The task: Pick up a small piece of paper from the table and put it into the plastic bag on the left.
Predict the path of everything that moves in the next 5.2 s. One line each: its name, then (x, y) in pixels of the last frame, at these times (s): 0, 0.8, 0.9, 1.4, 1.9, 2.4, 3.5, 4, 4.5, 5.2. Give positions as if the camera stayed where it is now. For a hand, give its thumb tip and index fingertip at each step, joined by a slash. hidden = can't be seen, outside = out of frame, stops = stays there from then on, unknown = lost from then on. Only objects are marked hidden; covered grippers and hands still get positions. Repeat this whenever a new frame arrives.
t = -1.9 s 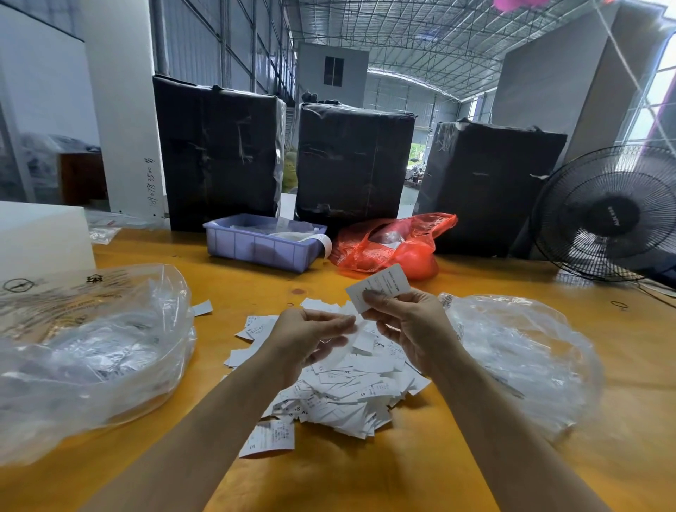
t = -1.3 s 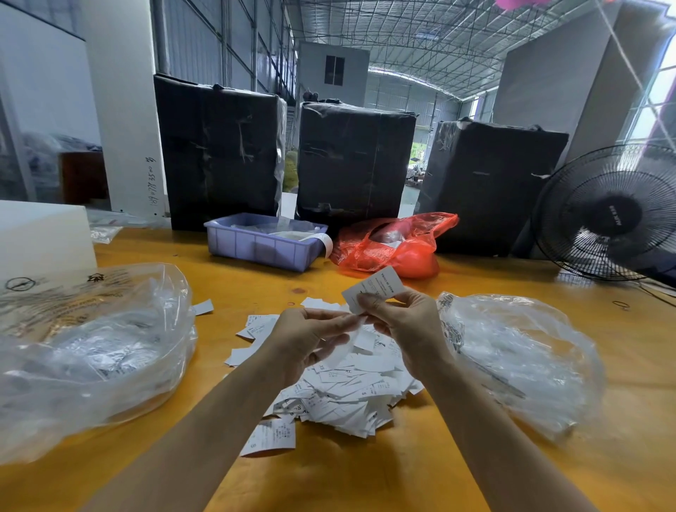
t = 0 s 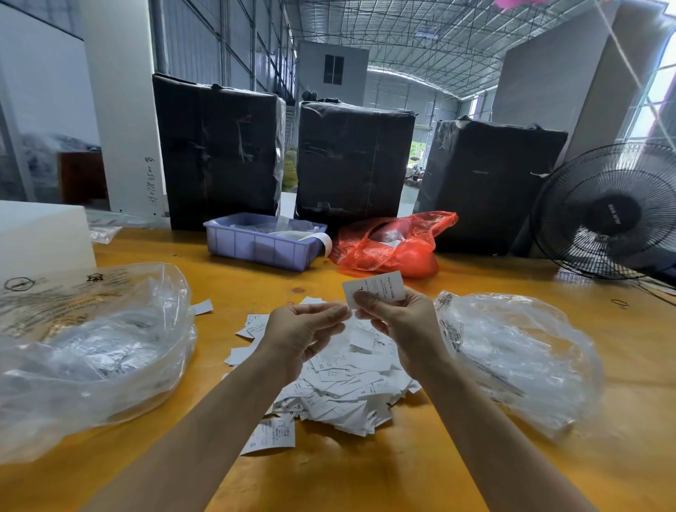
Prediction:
small white paper tag: (374, 290) (368, 298) (368, 302) (361, 306) (337, 326) (339, 330) (333, 323) hidden hidden hidden
left hand: (349, 311)/(346, 307) (346, 307)/(341, 305) (345, 308)/(340, 307) (348, 307)/(341, 308) (343, 300)/(334, 305) (340, 301)/(342, 308) (337, 301)/(328, 309) (162, 277)/(152, 285) (171, 298)/(134, 291) (373, 339)/(362, 330)
right hand: (354, 296)/(359, 292) (348, 308)/(352, 302) (347, 313)/(351, 308) (366, 295)/(372, 288) (342, 324)/(332, 311) (346, 323)/(344, 302) (376, 299)/(371, 297) (495, 365)/(508, 343) (499, 362)/(482, 341) (476, 306)/(479, 318)

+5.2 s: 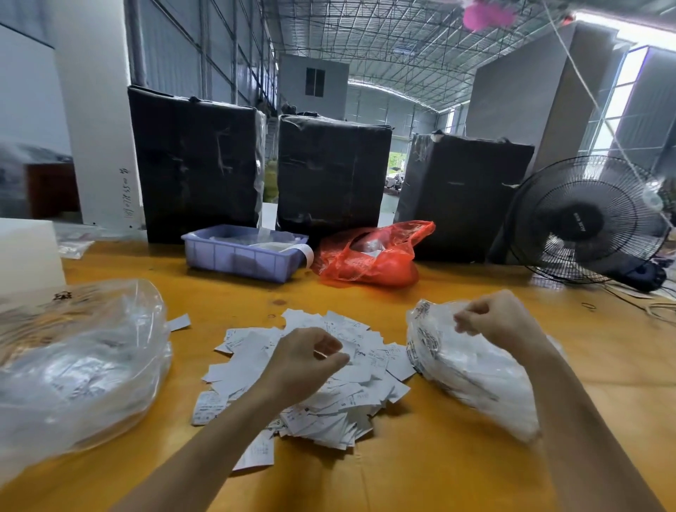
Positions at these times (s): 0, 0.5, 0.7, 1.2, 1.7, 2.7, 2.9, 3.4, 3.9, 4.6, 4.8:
small white paper tag: hidden hidden hidden (344, 326) (334, 310) (360, 286) (356, 292) (350, 297) (348, 300) (345, 304) (341, 311)
left hand: (352, 350)/(342, 342) (340, 351)/(332, 344) (317, 341)/(294, 341) (321, 343)/(303, 335) (321, 336)/(300, 317) (330, 320)/(310, 305) (331, 318)/(313, 305) (336, 321)/(317, 304) (334, 322)/(321, 303) (329, 316)/(312, 299) (323, 314)/(304, 299)
right hand: (451, 315)/(455, 326) (325, 327)/(328, 356) (328, 359)/(338, 339) (351, 322)/(349, 330) (344, 311)/(333, 307) (352, 285)/(362, 267) (347, 291)/(351, 285) (340, 295)/(347, 288) (339, 299)/(344, 292) (335, 303)/(343, 296) (335, 312)/(338, 305)

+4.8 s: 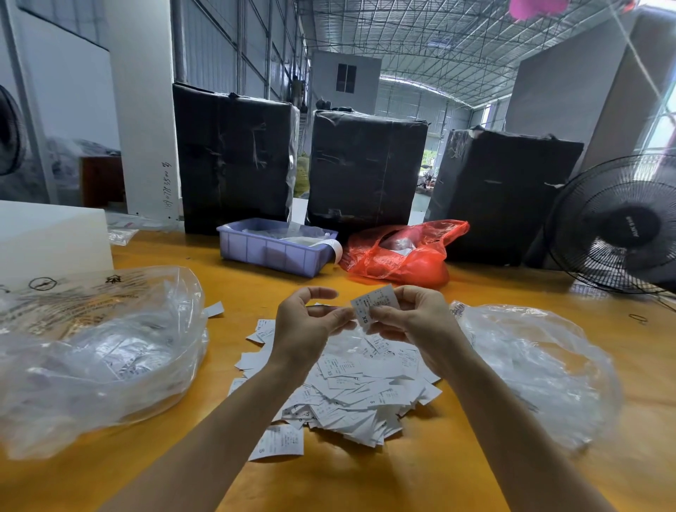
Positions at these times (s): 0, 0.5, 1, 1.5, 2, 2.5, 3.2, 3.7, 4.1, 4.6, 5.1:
small white paper tag: (375, 308) (367, 330) (363, 319) (357, 319) (354, 336) (356, 338) (162, 320) hidden hidden hidden hidden
left hand: (356, 310)/(337, 294) (362, 322)/(347, 302) (369, 321)/(345, 298) (371, 330)/(349, 305) (354, 303)/(350, 313) (355, 312)/(351, 323) (160, 302)/(156, 312) (186, 286)/(174, 280) (352, 343)/(348, 337) (380, 302)/(378, 309) (361, 330)/(360, 336)
right hand: (369, 308)/(371, 302) (371, 316)/(363, 338) (366, 318)/(360, 312) (364, 315)/(361, 297) (366, 322)/(364, 307) (367, 325)/(369, 322) (454, 327)/(463, 340) (497, 381)/(506, 379) (500, 365)/(517, 366) (414, 300)/(415, 322) (370, 315)/(366, 335)

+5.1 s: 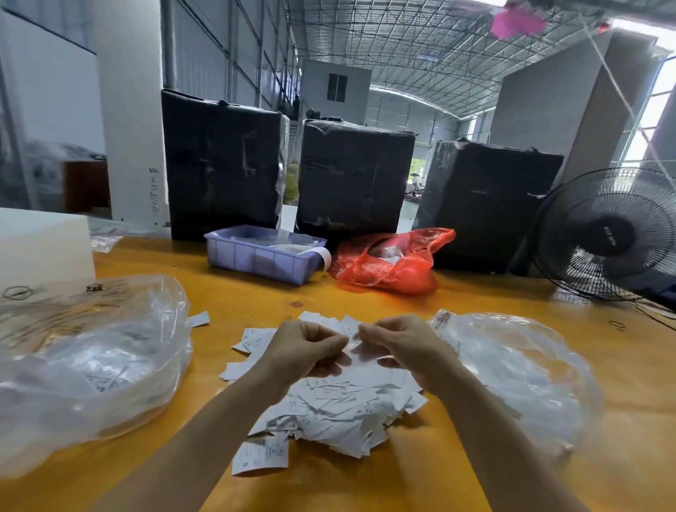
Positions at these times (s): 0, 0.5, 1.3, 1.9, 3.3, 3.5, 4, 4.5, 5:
small white paper tag: hidden hidden (338, 383) (346, 364) (368, 317) (369, 323) (370, 322) (359, 342) (357, 347)
left hand: (347, 339)/(346, 345) (353, 359)/(348, 333) (317, 329)/(308, 322) (330, 329)/(319, 322) (337, 347)/(328, 336) (340, 347)/(330, 334) (344, 348)/(334, 334) (342, 348)/(332, 337) (352, 352)/(343, 337)
right hand: (356, 324)/(352, 344) (338, 343)/(349, 355) (321, 394)/(323, 358) (348, 348)/(349, 351) (364, 317)/(364, 319) (361, 327)/(362, 317) (362, 325)/(363, 316) (352, 350)/(352, 339) (346, 363)/(346, 331)

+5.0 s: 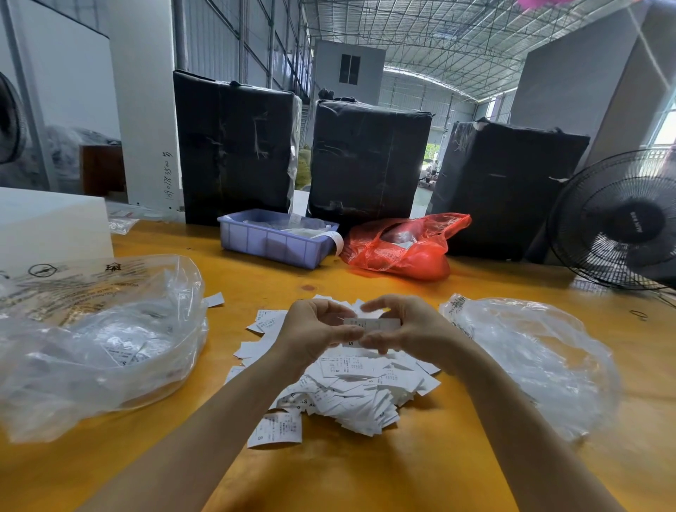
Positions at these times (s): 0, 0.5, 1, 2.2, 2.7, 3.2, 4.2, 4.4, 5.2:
small white paper tag: (371, 328) (346, 342) (337, 331) hidden hidden hidden hidden hidden hidden
small white paper tag: hidden hidden hidden hidden hidden hidden hidden (350, 377) (381, 308)
left hand: (366, 333)/(356, 318) (354, 302)/(351, 317) (336, 294)/(339, 304) (113, 310)/(110, 310) (312, 308)/(302, 295) (363, 339)/(362, 331) (348, 324)/(338, 329) (343, 329)/(331, 317) (344, 311)/(342, 309)
right hand: (359, 344)/(360, 313) (357, 309)/(350, 308) (343, 331)/(342, 297) (445, 301)/(445, 309) (495, 374)/(498, 352) (524, 335)/(528, 337) (349, 385)/(358, 356) (353, 378)/(359, 370) (384, 313)/(384, 293)

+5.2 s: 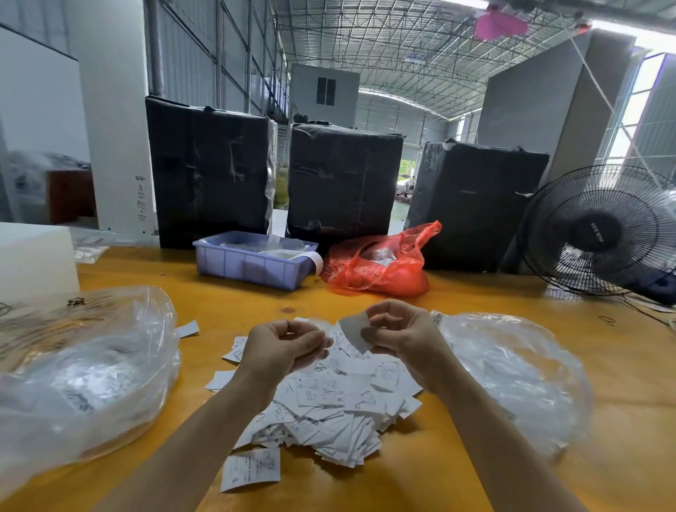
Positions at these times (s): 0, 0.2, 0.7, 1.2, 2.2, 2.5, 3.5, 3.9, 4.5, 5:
small white paper tag: (358, 331) (361, 338) (355, 311) (360, 312) (346, 341) (365, 316) (355, 327) (354, 333) (363, 323) (362, 325)
left hand: (321, 336)/(319, 334) (322, 335)/(317, 333) (331, 341)/(321, 331) (340, 346)/(324, 331) (337, 346)/(327, 336) (337, 344)/(327, 334) (332, 341)/(325, 332) stops
right hand: (361, 336)/(361, 316) (367, 332)/(358, 329) (366, 318)/(358, 312) (350, 315)/(350, 311) (333, 349)/(332, 345) (354, 318)/(352, 313) (343, 331)/(344, 328) (341, 337)/(341, 335) (350, 325)/(349, 322) (348, 327)/(346, 325)

